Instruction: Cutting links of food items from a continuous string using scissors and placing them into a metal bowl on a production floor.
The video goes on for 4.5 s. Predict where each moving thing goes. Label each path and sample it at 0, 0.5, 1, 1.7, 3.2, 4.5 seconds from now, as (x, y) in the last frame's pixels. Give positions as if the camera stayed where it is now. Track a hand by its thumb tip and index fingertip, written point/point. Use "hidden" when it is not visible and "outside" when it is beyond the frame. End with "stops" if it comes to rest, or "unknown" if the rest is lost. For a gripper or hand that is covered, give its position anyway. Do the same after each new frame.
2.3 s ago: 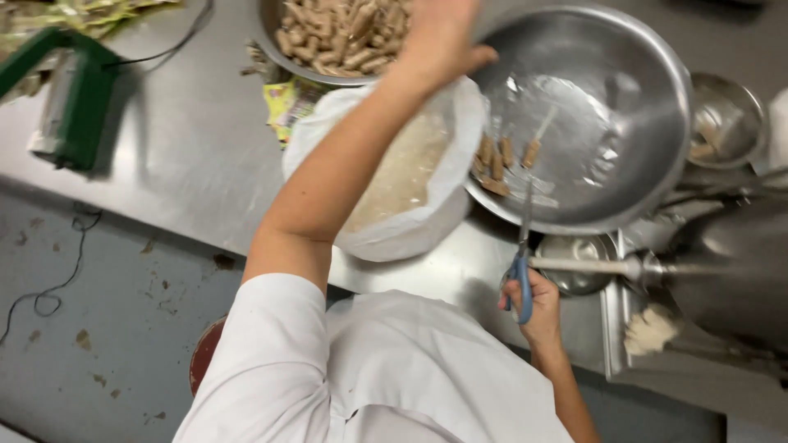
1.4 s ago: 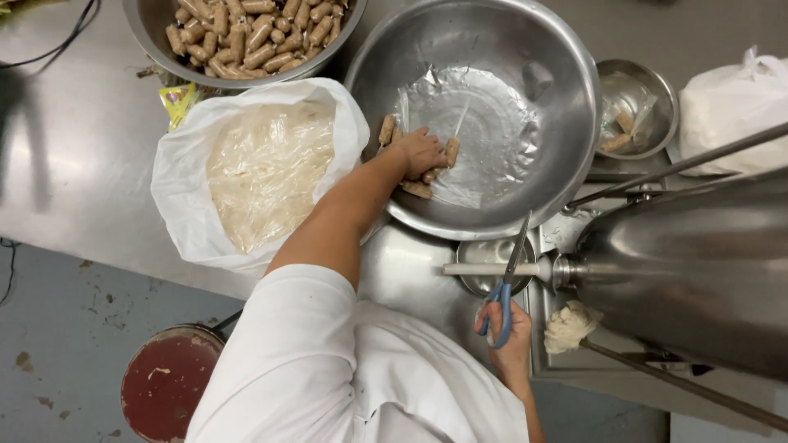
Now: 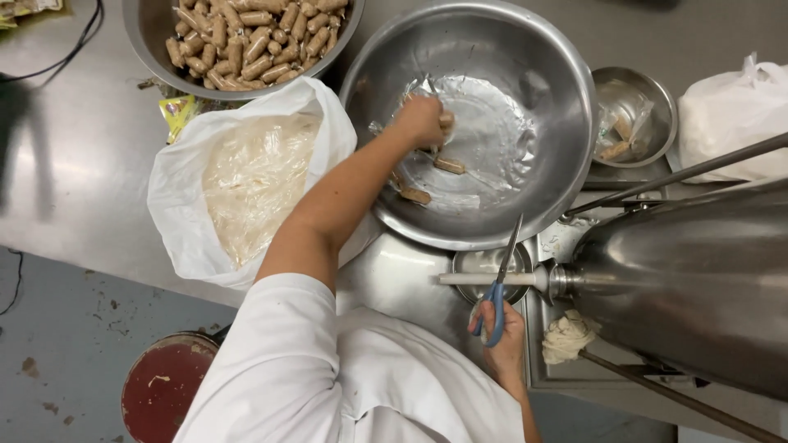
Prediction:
blue-handled scissors: (497, 285) (517, 287) (454, 218) (252, 272) (269, 253) (266, 248)
bunch of tan sausage links: (441, 123) (469, 175) (269, 134) (167, 166) (195, 178) (211, 181)
left hand: (440, 132)/(436, 126) (481, 172)/(477, 170) (333, 109)/(348, 64) (172, 145)/(197, 123) (189, 154)/(215, 151) (212, 160)/(236, 153)
right hand: (485, 301)/(478, 315) (497, 277)/(488, 296) (409, 263)/(415, 283) (247, 294)/(262, 319) (258, 274)/(271, 295) (257, 265)/(268, 291)

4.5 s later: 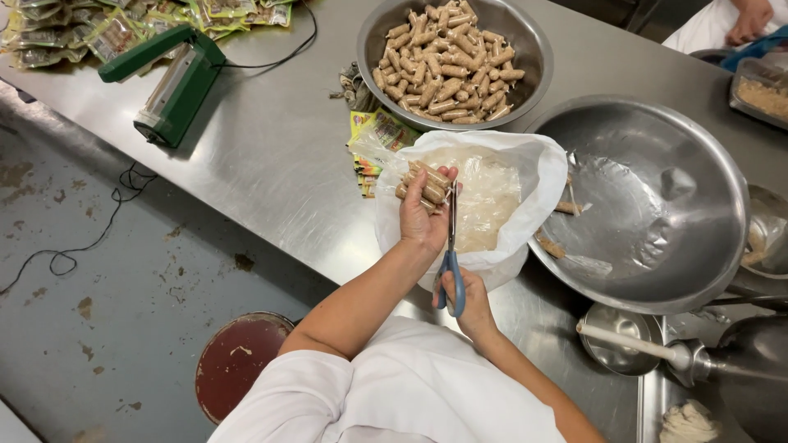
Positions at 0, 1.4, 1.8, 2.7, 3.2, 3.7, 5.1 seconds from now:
blue-handled scissors: (451, 252) (481, 263) (477, 270) (479, 261) (479, 267) (479, 280) (604, 371)
bunch of tan sausage links: (425, 185) (437, 204) (437, 206) (444, 210) (442, 208) (445, 218) hidden
left hand: (422, 168)/(433, 168) (439, 230)/(447, 198) (433, 231)/(448, 201) (442, 233)/(454, 203) (426, 223)/(448, 195) (426, 229)/(453, 208) (569, 194)/(574, 188)
right hand: (442, 264)/(437, 291) (471, 288)/(487, 302) (467, 297)/(482, 307) (468, 286)/(483, 301) (467, 295)/(490, 305) (472, 306)/(486, 325) (590, 388)/(587, 403)

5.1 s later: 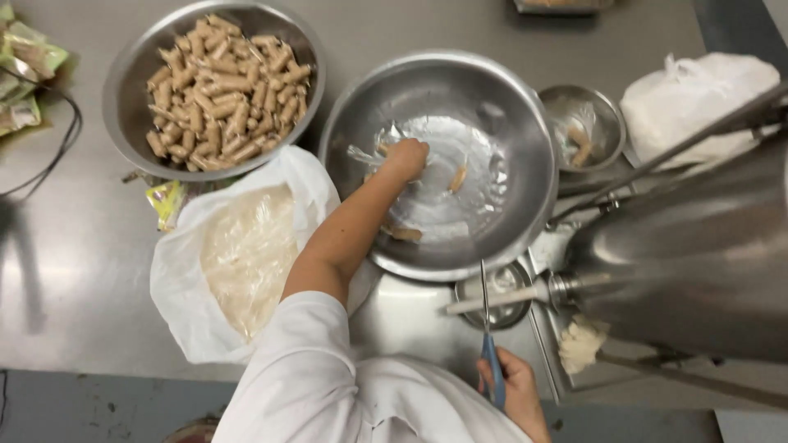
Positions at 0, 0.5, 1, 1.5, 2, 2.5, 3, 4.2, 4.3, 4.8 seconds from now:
blue-handled scissors: (488, 335) (482, 330) (489, 335) (494, 350) (494, 342) (494, 334) (410, 326) (281, 321) (280, 321) (287, 313)
bunch of tan sausage links: (389, 150) (409, 134) (466, 180) (417, 232) (443, 219) (444, 229) (318, 178) (207, 252) (208, 254) (211, 257)
left hand: (419, 159)/(422, 151) (415, 143)/(412, 140) (469, 179)/(460, 179) (414, 238)/(416, 226) (450, 236)/(448, 231) (454, 243)/(449, 236) (328, 182)/(329, 143) (189, 239)/(196, 228) (195, 240)/(199, 227) (206, 241)/(198, 233)

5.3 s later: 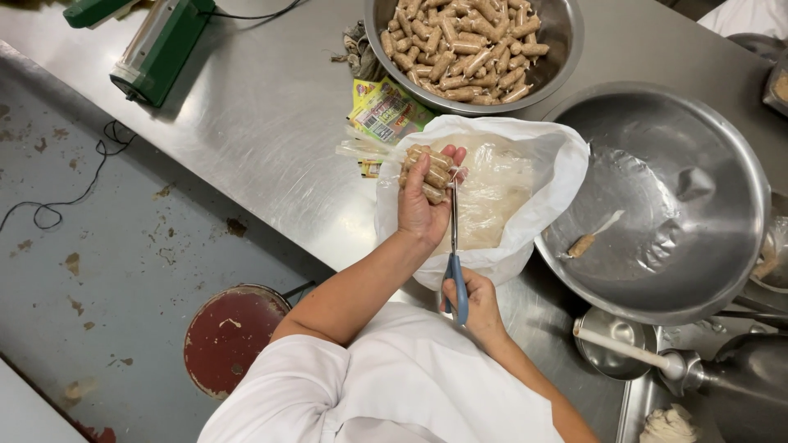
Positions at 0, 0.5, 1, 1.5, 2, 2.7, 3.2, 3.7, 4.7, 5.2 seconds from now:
blue-handled scissors: (454, 255) (457, 251) (466, 248) (480, 265) (479, 263) (478, 267) (481, 265) (478, 268) (507, 282) (585, 339)
bunch of tan sausage links: (428, 174) (430, 180) (433, 188) (447, 190) (447, 200) (448, 204) (447, 207) (445, 207) (493, 63) hidden
left hand: (426, 155)/(429, 148) (439, 165)/(434, 157) (446, 174)/(429, 169) (441, 211)/(453, 177) (433, 215)/(442, 193) (434, 219)/(444, 196) (435, 223)/(448, 196) (430, 225)/(448, 197) (483, 114)/(506, 34) (573, 192)/(576, 185)
right hand: (441, 275)/(445, 297) (441, 272)/(441, 293) (457, 266)/(452, 291) (465, 296)/(491, 300) (465, 294)/(490, 299) (465, 298)/(487, 308) (469, 297)/(488, 312) (467, 301)/(484, 314) (495, 314)/(517, 331) (567, 360)/(558, 371)

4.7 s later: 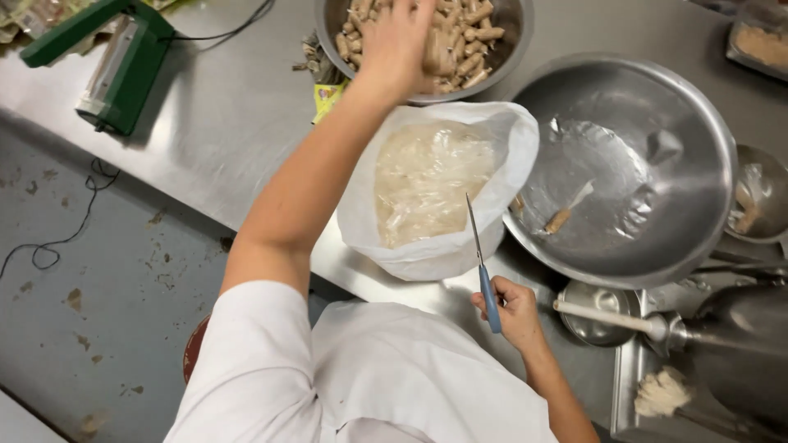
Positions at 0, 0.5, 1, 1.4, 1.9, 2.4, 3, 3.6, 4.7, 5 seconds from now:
blue-handled scissors: (481, 265) (567, 312) (588, 310) (596, 310) (594, 308) (561, 274) (414, 246) (402, 251) (411, 244) (413, 240)
bunch of tan sausage links: hidden (510, 162) (509, 191) (526, 186) (559, 218) (531, 122) (368, 146) (371, 146) (377, 141) (379, 142)
left hand: (433, 103)/(441, 23) (545, 169)/(548, 162) (514, 197)/(514, 185) (534, 194)/(528, 187) (558, 218)/(556, 218) (547, 112)/(545, 101) (378, 134)/(379, 111) (393, 149)/(390, 122) (386, 130)/(386, 111) (387, 131)/(387, 114)
right hand: (473, 298)/(497, 311) (551, 335)/(545, 347) (573, 333)/(568, 342) (583, 331)/(576, 342) (580, 326)/(573, 339) (546, 310)/(537, 313) (404, 273)/(415, 287) (393, 272)/(404, 296) (402, 268)/(412, 287) (406, 264)/(414, 284)

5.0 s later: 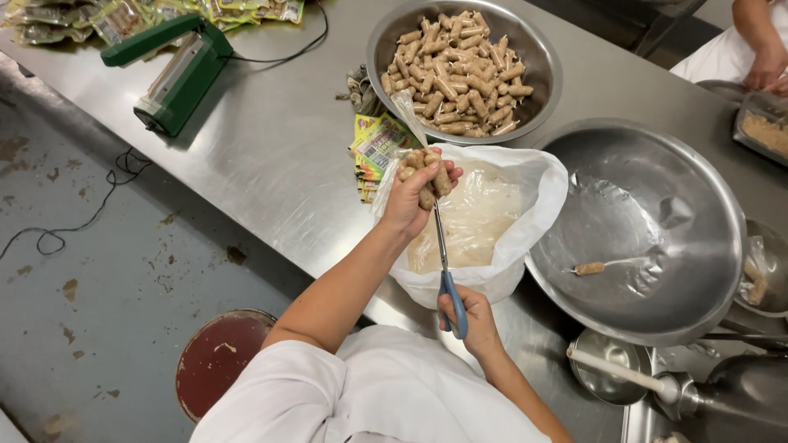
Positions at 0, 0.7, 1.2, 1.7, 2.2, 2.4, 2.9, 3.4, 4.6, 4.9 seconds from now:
blue-handled scissors: (445, 271) (440, 272) (436, 269) (437, 275) (443, 269) (439, 274) (435, 262) (446, 260) (501, 227) (491, 252)
bunch of tan sausage links: (426, 175) (419, 180) (416, 191) (418, 195) (426, 192) (422, 191) (421, 199) (430, 206) (457, 225) (370, 154)
left hand: (436, 165)/(437, 150) (415, 167)/(423, 156) (408, 175)/(412, 164) (414, 176)/(419, 165) (421, 178)/(435, 169) (416, 174)/(425, 165) (431, 186)/(426, 174) (439, 193)/(433, 182) (473, 227)/(467, 233) (395, 164)/(385, 148)
right hand: (436, 293)/(440, 315) (431, 296)/(438, 316) (425, 288)/(428, 310) (425, 291)/(432, 309) (433, 289)/(433, 313) (422, 294)/(426, 312) (416, 281)/(426, 295) (431, 272)/(423, 290) (483, 247)/(464, 253) (462, 283)/(468, 289)

